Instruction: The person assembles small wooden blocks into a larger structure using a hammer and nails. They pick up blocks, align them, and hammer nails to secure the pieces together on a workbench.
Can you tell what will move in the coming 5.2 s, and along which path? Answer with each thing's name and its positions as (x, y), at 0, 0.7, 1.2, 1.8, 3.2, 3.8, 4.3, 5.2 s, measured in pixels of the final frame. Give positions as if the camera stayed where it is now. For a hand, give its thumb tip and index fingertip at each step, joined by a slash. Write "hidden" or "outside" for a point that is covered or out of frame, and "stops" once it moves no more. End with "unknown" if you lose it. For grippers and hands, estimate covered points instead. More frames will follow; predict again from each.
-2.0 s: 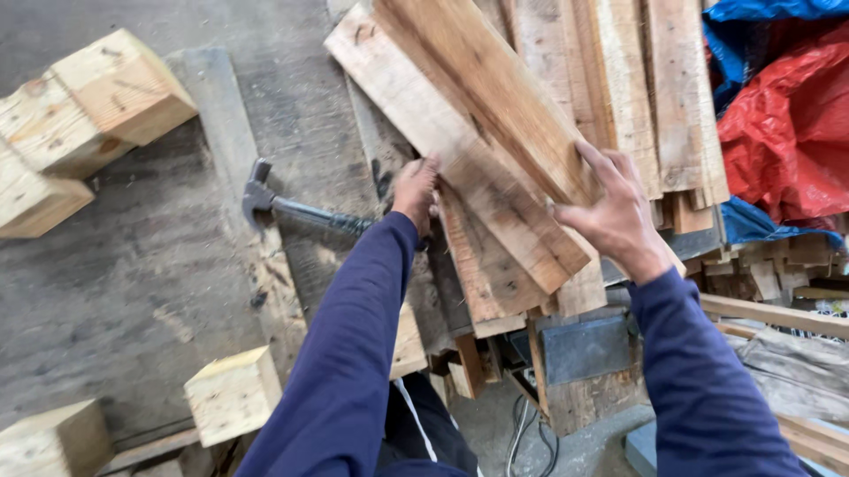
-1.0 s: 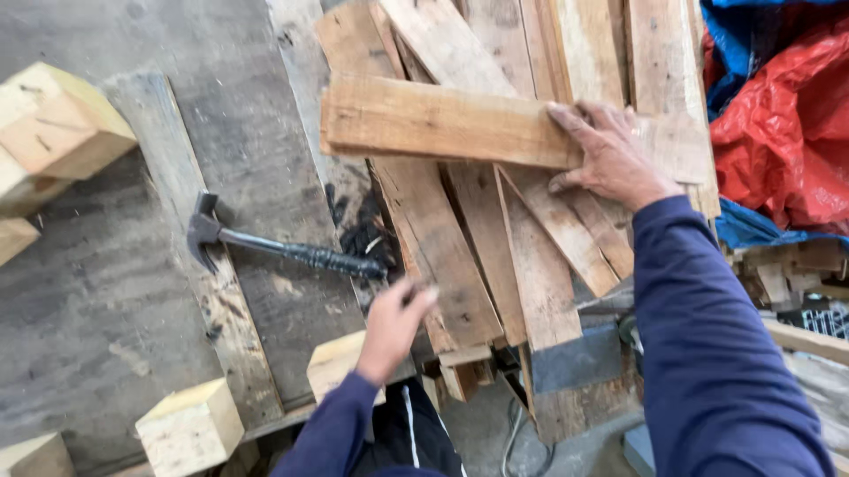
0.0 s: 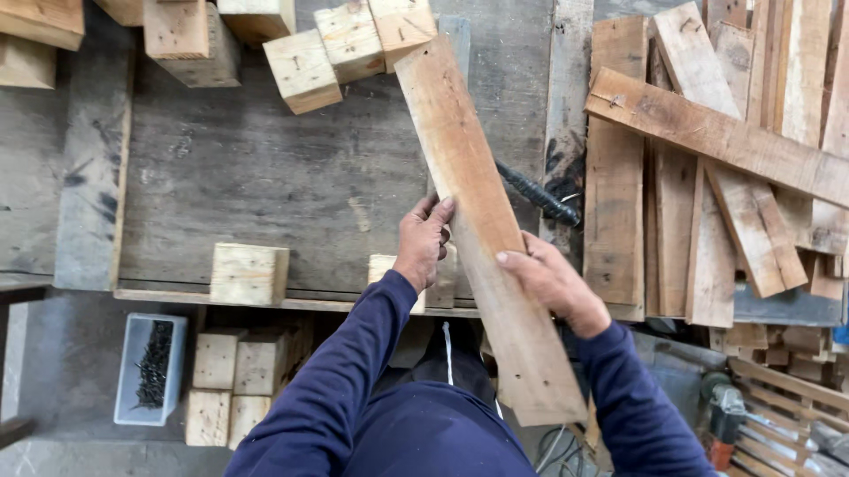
tan plank with orange stain and nail holes: (484, 232) (362, 261) (340, 299) (392, 286) (397, 291) (389, 294) stops
claw hammer with black grip: (524, 188) (524, 188) (524, 188) (524, 188) (524, 188) (524, 188) (503, 173) (525, 394)
left hand: (451, 196)/(454, 190) (374, 147)/(398, 154) (389, 275)/(389, 255) (436, 278)/(434, 254) (506, 327)/(516, 275) (455, 242)/(470, 247) (474, 267)/(480, 270) (525, 298)/(527, 298)
right hand: (500, 256)/(490, 236) (346, 236)/(358, 228) (503, 297)/(497, 280) (533, 306)/(556, 300) (513, 326)/(544, 264) (551, 248)/(559, 217) (517, 200)/(528, 192) (488, 414)/(484, 418)

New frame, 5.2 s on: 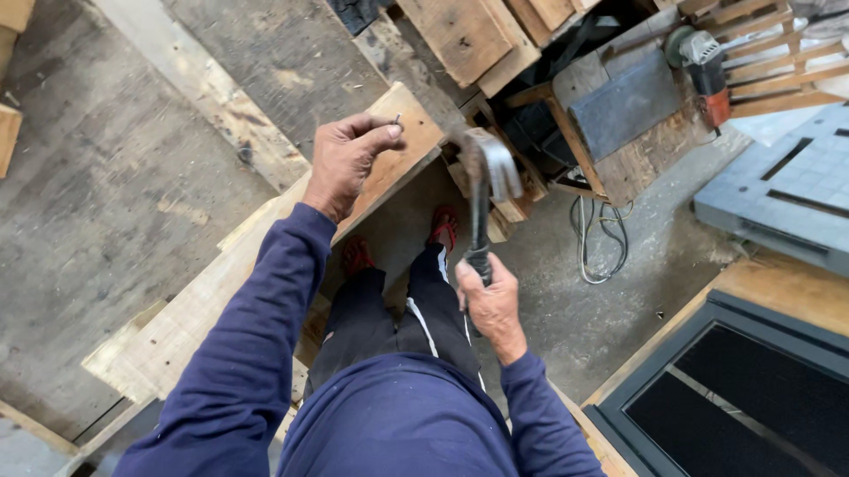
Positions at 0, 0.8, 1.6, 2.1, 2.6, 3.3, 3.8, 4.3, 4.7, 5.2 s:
claw hammer with black grip: (480, 219) (471, 201) (482, 211) (439, 127) (446, 127) (578, 186) (643, 139) (685, 155) (478, 204) (464, 187)
dark steel nail: (397, 123) (406, 137) (412, 133) (412, 133) (412, 133) (412, 133) (412, 133) (412, 133) hidden hidden
left hand: (395, 134)/(400, 131) (415, 147)/(414, 139) (402, 180)/(376, 150) (408, 187)/(385, 157) (410, 187)/(387, 156) (341, 131)/(341, 131) (347, 129)/(348, 122) (348, 125)/(346, 112) stops
right hand: (461, 266)/(464, 270) (485, 255)/(488, 263) (484, 260)/(484, 273) (455, 151)/(473, 169) (459, 160)/(472, 175) (549, 263)/(523, 255) (611, 231)/(580, 236) (645, 232)/(607, 219) (482, 228)/(487, 241) (468, 220)/(472, 230)

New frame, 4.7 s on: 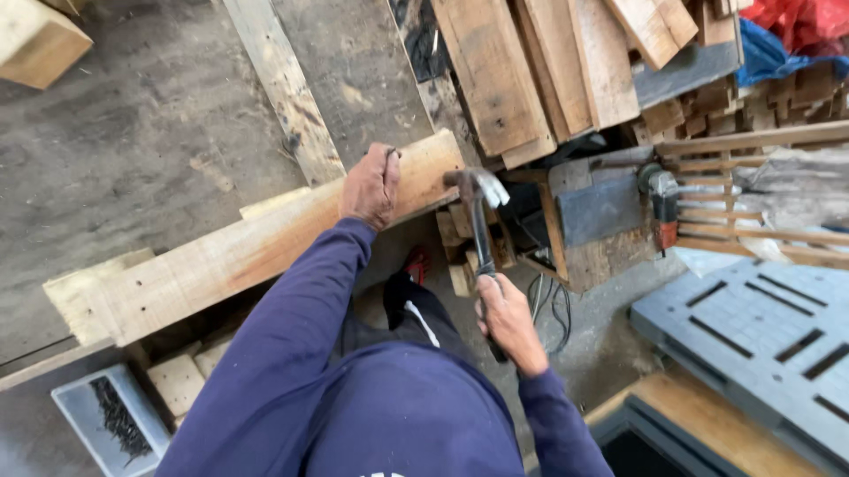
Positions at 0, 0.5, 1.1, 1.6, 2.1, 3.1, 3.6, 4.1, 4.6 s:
claw hammer with black grip: (483, 252) (470, 234) (471, 241) (472, 245) (511, 221) (705, 259) (489, 213) (437, 120) (425, 66)
dark steel nail: hidden hidden (406, 150) (415, 155) (421, 162) (421, 162) hidden hidden hidden
left hand: (397, 154)/(394, 149) (403, 149)/(402, 147) (419, 155)/(410, 139) (421, 161)/(419, 149) (398, 160)/(404, 135) (360, 139)/(362, 122) (364, 133)/(366, 118) (362, 131)/(366, 124) (163, 339)/(152, 348)
right hand: (480, 273)/(479, 286) (466, 263)/(465, 273) (471, 273)/(469, 285) (472, 284)/(468, 286) (507, 271)/(494, 267) (685, 309)/(638, 262) (466, 258)/(468, 260) (451, 173)/(462, 153) (338, 124)/(329, 109)

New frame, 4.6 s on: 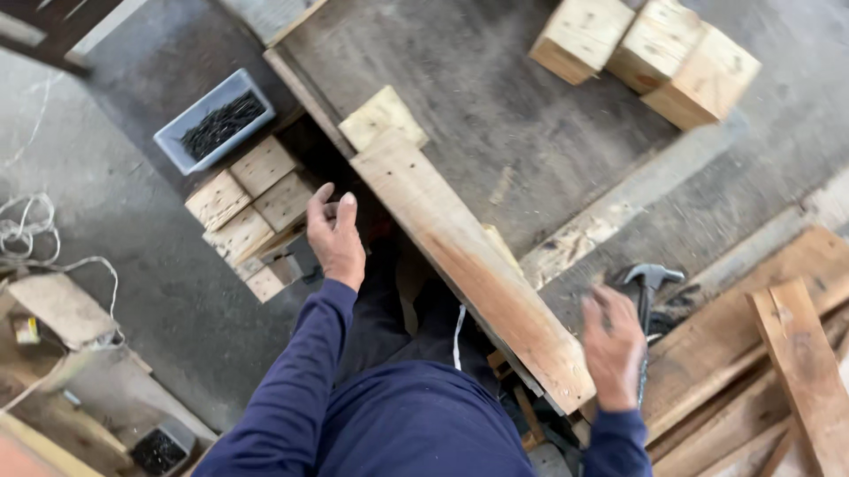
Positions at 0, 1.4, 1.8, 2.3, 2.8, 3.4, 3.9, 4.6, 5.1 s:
tan plank with orange stain and nail holes: (471, 272) (468, 258) (474, 261) (476, 269) (474, 262) (471, 257) (459, 258) (475, 274) (474, 271)
pale wooden block: (382, 126) (382, 126) (382, 126) (381, 135) (355, 95) stops
pale wooden block: (501, 248) hidden hidden hidden hidden (470, 289) (505, 272) (503, 263) (503, 263)
small bunch of dark nails: hidden (340, 182) hidden hidden hidden hidden hidden hidden (471, 284)
left hand: (355, 195)/(338, 181) (374, 178)/(355, 164) (362, 173)/(327, 112) (386, 175)/(348, 115) (362, 156)/(293, 94) (446, 274)/(500, 241) (432, 280)/(490, 245) (470, 265)/(489, 224) (484, 296)/(489, 291)
right hand: (584, 302)/(592, 289) (470, 323)/(517, 257) (471, 320)/(519, 255) (472, 323)/(518, 261) (464, 318)/(517, 262) (448, 285)/(506, 269) (446, 290)/(506, 256) (447, 304)/(499, 288) (553, 380)/(571, 375)

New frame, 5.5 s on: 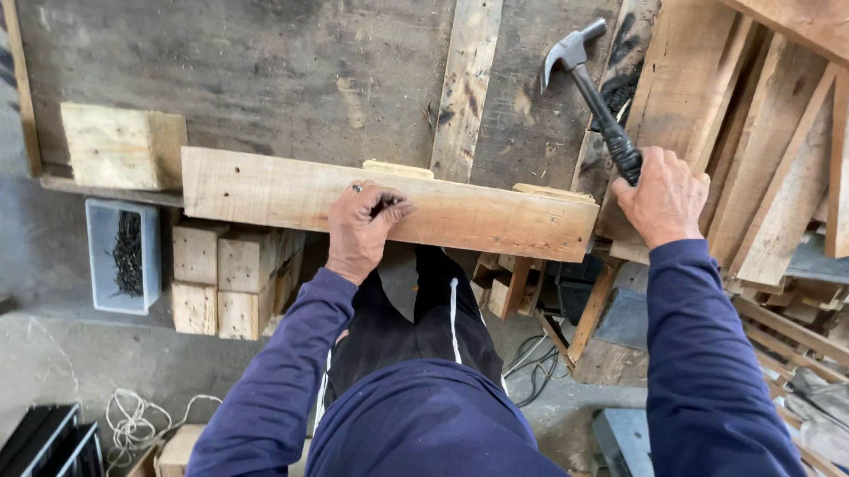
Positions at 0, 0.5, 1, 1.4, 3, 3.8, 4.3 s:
claw hammer with black grip: (600, 113) (515, 290) (478, 297) (477, 310) (463, 304) outside (474, 304)
dark steel nail: hidden (402, 182) (419, 201) (425, 209) hidden hidden hidden
left hand: (412, 207)/(402, 200) (417, 189)/(410, 182) (429, 217)/(421, 208) (432, 225)/(426, 210) (407, 129)/(400, 111) (405, 130)/(398, 125) (405, 129)/(394, 119)
right hand: (623, 178)/(646, 160) (479, 333)/(485, 322) (453, 335)/(460, 340) (459, 359)/(455, 351) (470, 332)/(468, 347) outside/(655, 470) (459, 336)/(461, 337)

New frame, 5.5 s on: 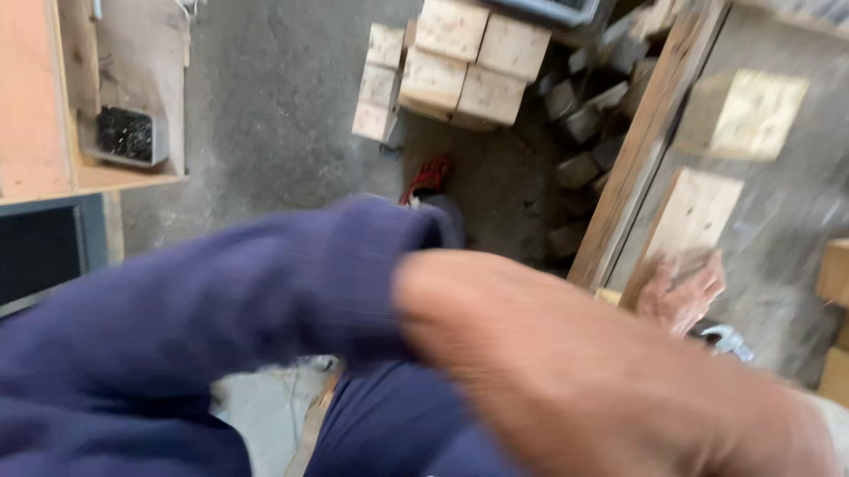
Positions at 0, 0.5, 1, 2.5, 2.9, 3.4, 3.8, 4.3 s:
right hand: (676, 263)/(719, 262) (685, 243)/(704, 242) outside outside outside outside outside outside

